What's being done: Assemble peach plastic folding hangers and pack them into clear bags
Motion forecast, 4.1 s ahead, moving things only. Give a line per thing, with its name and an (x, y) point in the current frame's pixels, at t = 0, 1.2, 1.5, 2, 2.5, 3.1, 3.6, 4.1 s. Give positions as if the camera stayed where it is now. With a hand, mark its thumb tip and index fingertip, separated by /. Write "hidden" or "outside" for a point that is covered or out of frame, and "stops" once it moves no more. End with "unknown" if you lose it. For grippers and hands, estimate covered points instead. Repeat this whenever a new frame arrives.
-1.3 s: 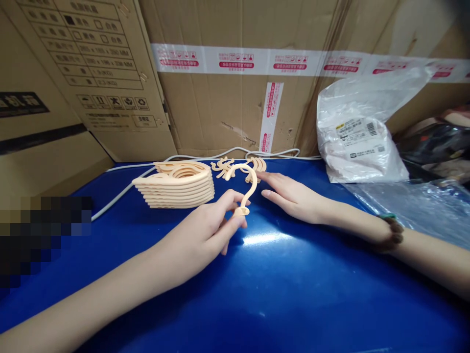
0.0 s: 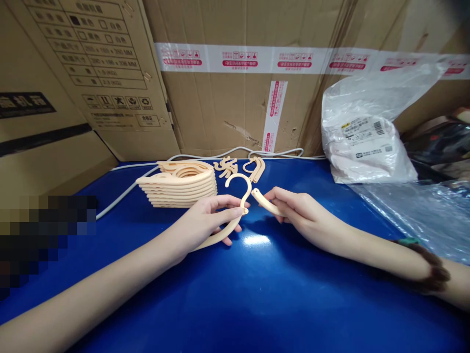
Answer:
peach folding hanger with hook: (241, 212) (243, 217) (241, 217) (240, 217) (242, 217) (244, 216) (245, 217) (246, 223)
peach plastic hanger arm: (269, 205) (258, 223) (256, 224) (255, 226) (257, 227) (257, 227) (258, 227) (264, 228)
left hand: (249, 211)/(249, 211) (252, 214)/(256, 217) (251, 214)/(250, 216) (249, 216)/(247, 219) (251, 216)/(249, 224) (252, 218)/(249, 226) (254, 219)/(250, 231) (249, 231)/(248, 233)
right hand: (272, 201)/(264, 212) (263, 227)/(254, 219) (262, 231)/(252, 219) (260, 236)/(252, 226) (262, 236)/(258, 231) (261, 235)/(264, 236) (261, 235)/(268, 237) (261, 234)/(263, 232)

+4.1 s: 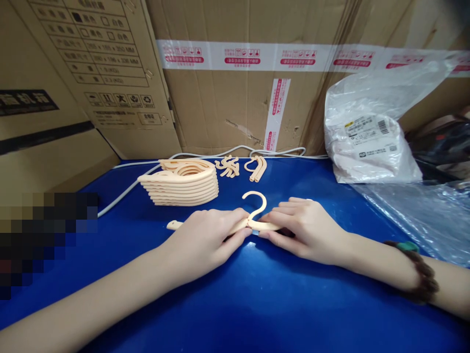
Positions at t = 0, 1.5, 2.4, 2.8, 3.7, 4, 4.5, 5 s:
peach folding hanger with hook: (248, 222) (252, 218) (271, 232) (273, 227) (272, 220) (270, 221) (268, 221) (270, 218)
peach plastic hanger arm: (267, 227) (267, 194) (266, 189) (263, 195) (263, 200) (271, 201) stops
small peach hanger extension clip: hidden hidden hidden hidden hidden hidden (227, 165) (240, 151)
left hand: (251, 229)/(249, 232) (248, 225)/(240, 229) (252, 239)/(250, 226) (249, 226)/(241, 226) (243, 225)/(245, 227) (241, 228)/(243, 229) (240, 221)/(224, 239) (232, 214)/(218, 241)
right hand: (263, 233)/(265, 231) (267, 217)/(258, 207) (279, 208)/(275, 211) (283, 204)/(277, 212) (277, 200)/(271, 204) (265, 179)/(262, 181) (224, 168)/(237, 172) (252, 160)/(260, 171)

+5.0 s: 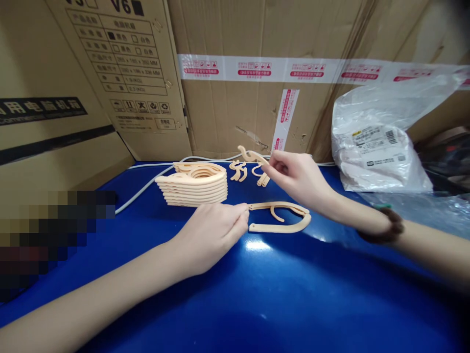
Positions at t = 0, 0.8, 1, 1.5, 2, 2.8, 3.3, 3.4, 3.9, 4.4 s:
peach folding hanger with hook: (281, 223) (281, 223) (281, 223) (274, 224) (278, 208) (282, 211) (281, 210) (281, 210) (284, 206) (283, 206)
peach plastic hanger arm: (281, 204) (281, 204) (281, 204) (273, 204) (281, 193) (288, 199) (286, 192) (284, 194) (287, 186) (287, 185)
small peach hanger extension clip: (255, 157) (262, 213) (261, 228) (246, 194) (245, 202) (254, 208) (254, 208) (254, 208) (254, 212) (252, 212)
left hand: (249, 214)/(235, 238) (261, 195)/(259, 217) (265, 200)/(265, 221) (254, 198)/(241, 219) (253, 208)/(233, 228) (257, 209)/(244, 226) (255, 210)/(243, 227) (255, 210)/(243, 227) (254, 213)/(243, 230) (252, 211)/(241, 230)
right hand: (266, 166)/(273, 176) (280, 243)/(292, 248) (274, 265)/(284, 260) (281, 216)/(283, 224) (269, 225)/(275, 225) (273, 232)/(273, 227) (273, 233)/(265, 226) (274, 232)/(267, 226) (277, 226)/(269, 220) (275, 224)/(266, 216)

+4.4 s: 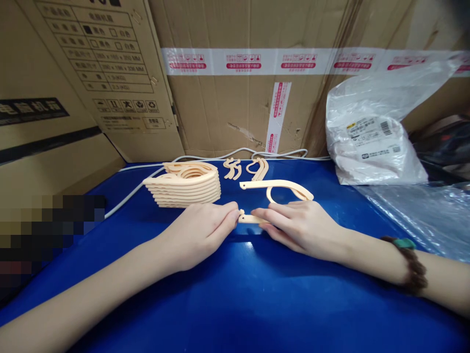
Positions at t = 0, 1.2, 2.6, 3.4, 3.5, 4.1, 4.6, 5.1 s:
peach plastic hanger arm: (278, 182) (275, 189) (276, 183) (275, 183) (275, 184) (270, 191) (274, 187) (276, 184)
small peach hanger extension clip: (240, 213) (238, 221) (235, 223) (235, 223) (236, 222) (238, 227) (240, 223) (236, 221)
left hand: (239, 212)/(229, 232) (249, 226)/(227, 227) (242, 228)/(225, 236) (240, 230)/(223, 234) (238, 228)/(223, 232) (242, 227)/(223, 229) (244, 229)/(226, 230) (240, 228)/(225, 233)
right hand: (264, 225)/(256, 216) (262, 230)/(266, 229) (261, 227)/(267, 227) (261, 230)/(265, 228) (261, 229)/(266, 228) (261, 234)/(262, 234) (262, 232)/(263, 231) (263, 231)/(265, 228)

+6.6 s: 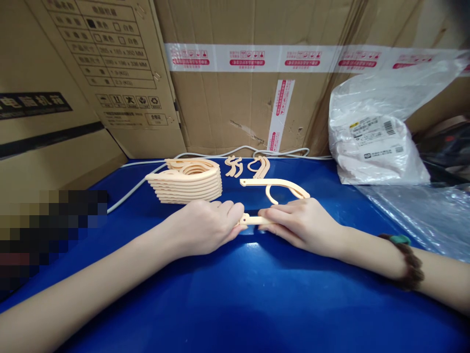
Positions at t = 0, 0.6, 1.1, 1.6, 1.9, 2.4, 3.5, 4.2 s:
peach folding hanger with hook: (273, 203) (272, 206) (272, 206) (273, 204) (272, 204) (272, 204) (267, 207) (266, 210)
peach plastic hanger arm: (276, 181) (274, 186) (274, 189) (276, 186) (276, 185) (276, 185) (269, 186) (260, 192)
left hand: (244, 221)/(229, 225) (245, 222)/(227, 223) (245, 225)/(228, 224) (245, 223)/(229, 228) (245, 226)/(227, 229) (243, 224)/(227, 231) (240, 218)/(235, 217) (240, 218)/(235, 218)
right hand: (263, 227)/(265, 226) (263, 229)/(264, 229) (264, 232)/(262, 232) (264, 228)/(266, 229) (262, 228)/(265, 227) (263, 230)/(266, 229) (265, 218)/(267, 216) (269, 200)/(267, 202)

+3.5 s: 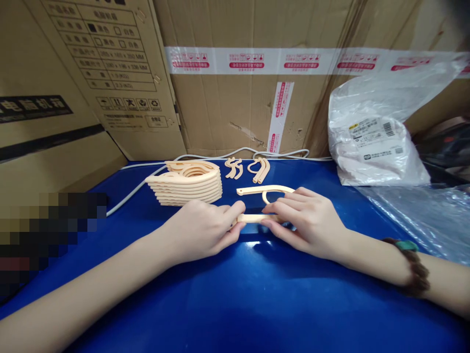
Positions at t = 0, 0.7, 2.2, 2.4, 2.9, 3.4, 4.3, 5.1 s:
peach folding hanger with hook: (267, 210) (266, 213) (272, 228) (271, 227) (270, 225) (269, 225) (256, 232) (240, 234)
peach plastic hanger arm: (269, 188) (260, 194) (272, 182) (272, 182) (271, 181) (269, 183) (271, 223) (237, 245)
small peach hanger extension clip: (236, 222) (236, 220) (261, 212) (262, 213) (263, 224) (254, 224) (251, 211) (247, 215)
left hand: (241, 221)/(236, 220) (240, 221)/(235, 221) (233, 222)/(248, 226) (234, 222)/(246, 228) (242, 230)/(242, 229) (238, 227)/(244, 226) (241, 219)/(237, 218) (231, 222)/(241, 218)
right hand: (265, 221)/(267, 218) (270, 203)/(267, 205) (279, 192)/(271, 193) (281, 192)/(271, 193) (278, 193)/(271, 193) (276, 195)/(270, 196) (264, 233)/(269, 228) (262, 234)/(263, 229)

